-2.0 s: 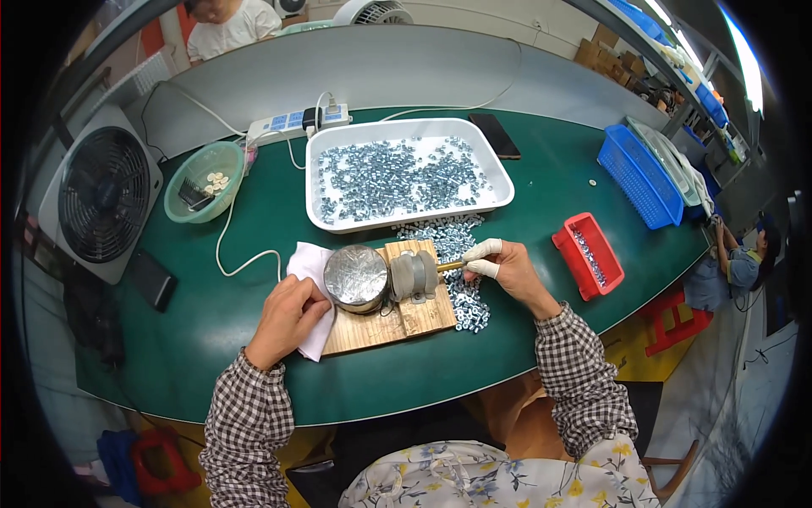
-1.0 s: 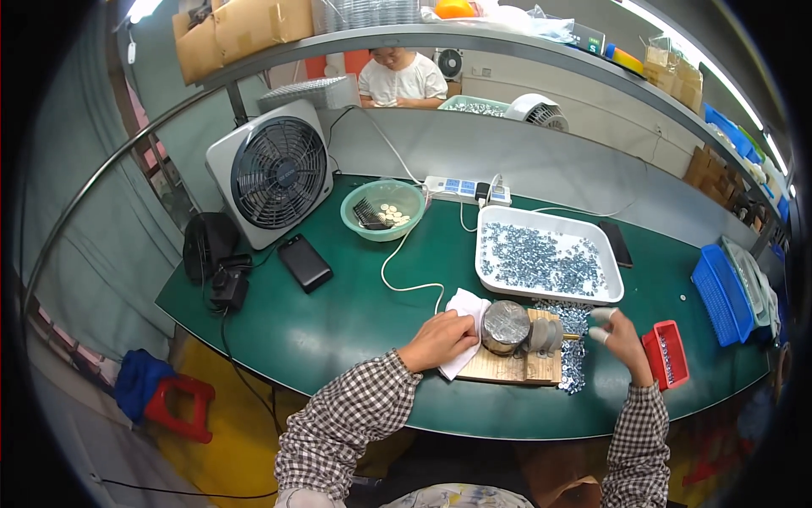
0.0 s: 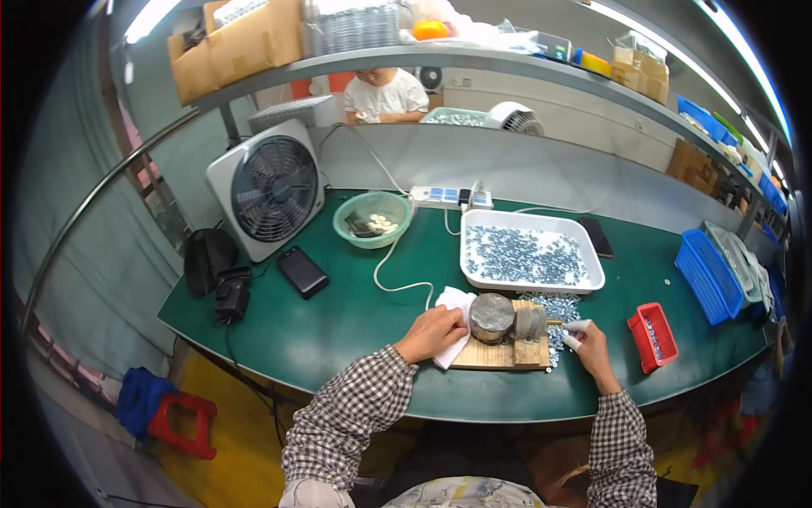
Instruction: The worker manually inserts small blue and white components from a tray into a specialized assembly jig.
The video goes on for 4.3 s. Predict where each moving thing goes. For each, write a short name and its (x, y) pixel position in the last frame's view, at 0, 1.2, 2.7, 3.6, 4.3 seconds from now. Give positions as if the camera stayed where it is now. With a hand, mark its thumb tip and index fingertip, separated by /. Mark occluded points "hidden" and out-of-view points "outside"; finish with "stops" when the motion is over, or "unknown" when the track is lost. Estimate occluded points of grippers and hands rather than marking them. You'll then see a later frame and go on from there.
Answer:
small silver-blue metal ring: hidden hidden (560, 326) (542, 321) (544, 322)
left hand: (465, 333)/(457, 328) (447, 335)/(441, 331) (456, 338)/(449, 335) (423, 329)/(416, 327) (427, 336)/(422, 332)
right hand: (562, 340)/(568, 329) (572, 334)/(573, 324) (565, 330)/(564, 326) (546, 323)/(544, 324) (548, 323)/(545, 322)

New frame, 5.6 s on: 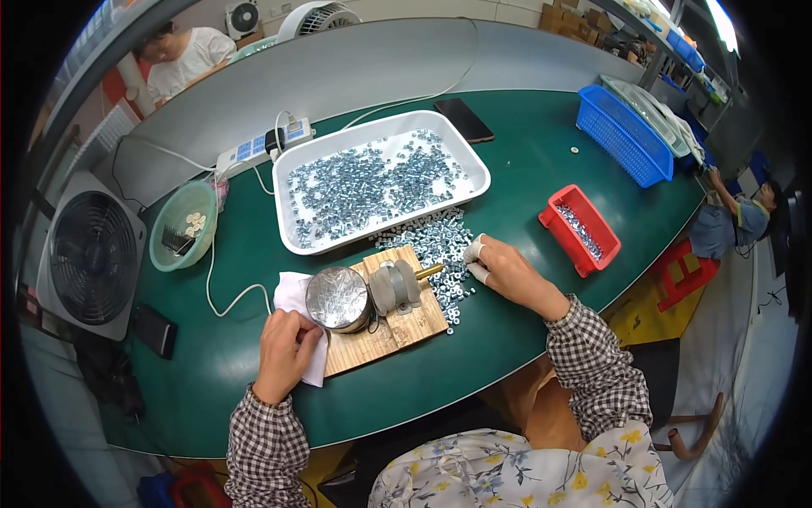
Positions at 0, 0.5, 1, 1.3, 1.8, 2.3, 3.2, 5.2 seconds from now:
right hand: (469, 267)/(470, 258) (456, 259)/(452, 257) (457, 264)/(453, 259) (456, 268)/(451, 260) (461, 266)/(453, 261) (462, 262)/(457, 257) stops

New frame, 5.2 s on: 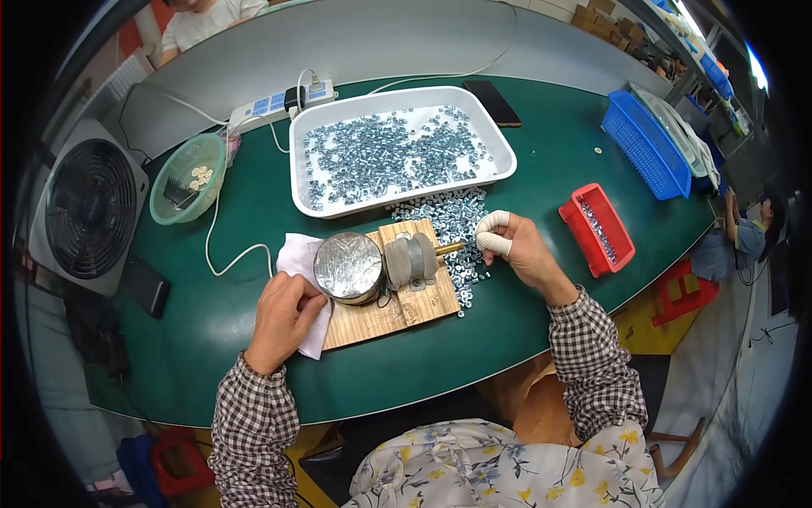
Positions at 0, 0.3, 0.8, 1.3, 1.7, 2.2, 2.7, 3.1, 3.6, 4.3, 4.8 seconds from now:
small silver-blue metal ring: (476, 237) (471, 241) (467, 244) (445, 244) (441, 241) hidden hidden hidden hidden hidden hidden
left hand: (320, 302)/(310, 301) (322, 302)/(311, 300) (319, 298)/(308, 298) (297, 299)/(288, 300) (303, 290)/(292, 291) (308, 294)/(297, 294) (312, 295)/(302, 292) (308, 295)/(299, 292) (306, 295)/(296, 294) (283, 299)/(275, 302) (306, 305)/(297, 304)
right hand: (478, 239)/(477, 236) (477, 243)/(474, 238) (475, 247)/(471, 242) (452, 246)/(452, 241) (446, 247)/(445, 244) (443, 242)/(443, 244) (435, 172)/(437, 162) (465, 223)/(466, 210) (470, 221)/(469, 214) (462, 230)/(468, 222) (488, 217)/(488, 210)

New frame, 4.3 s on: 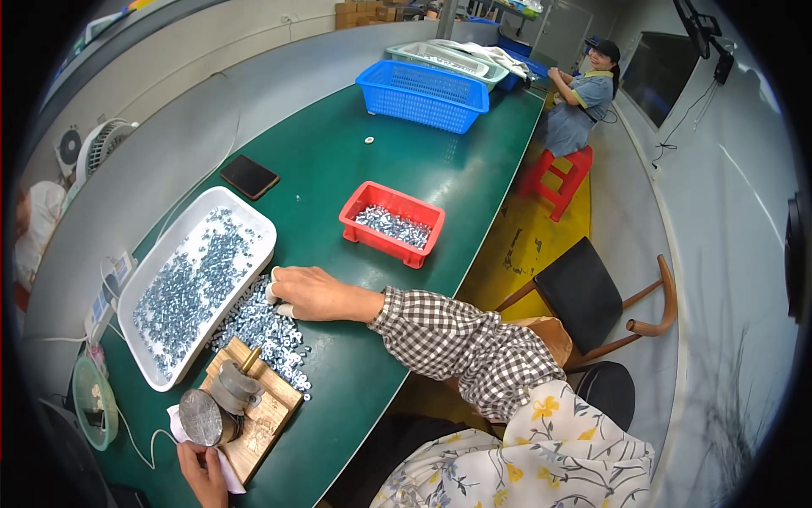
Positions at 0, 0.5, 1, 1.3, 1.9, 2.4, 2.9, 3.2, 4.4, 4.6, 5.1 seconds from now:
small silver-blue metal ring: hidden (278, 291) (280, 327) (281, 331) (284, 329) (283, 330) (282, 332) (283, 330) hidden hidden hidden
left hand: (207, 455)/(203, 460) (221, 450)/(215, 454) stops
right hand: (282, 313)/(282, 303) (284, 294)/(281, 286) (287, 332)/(282, 326) (289, 335)/(285, 330) (292, 329)/(287, 326) (289, 331)/(285, 326) (288, 330)/(286, 328) (288, 328)/(286, 326) (299, 300)/(297, 288) (298, 296)/(296, 289) (287, 326)/(284, 322)

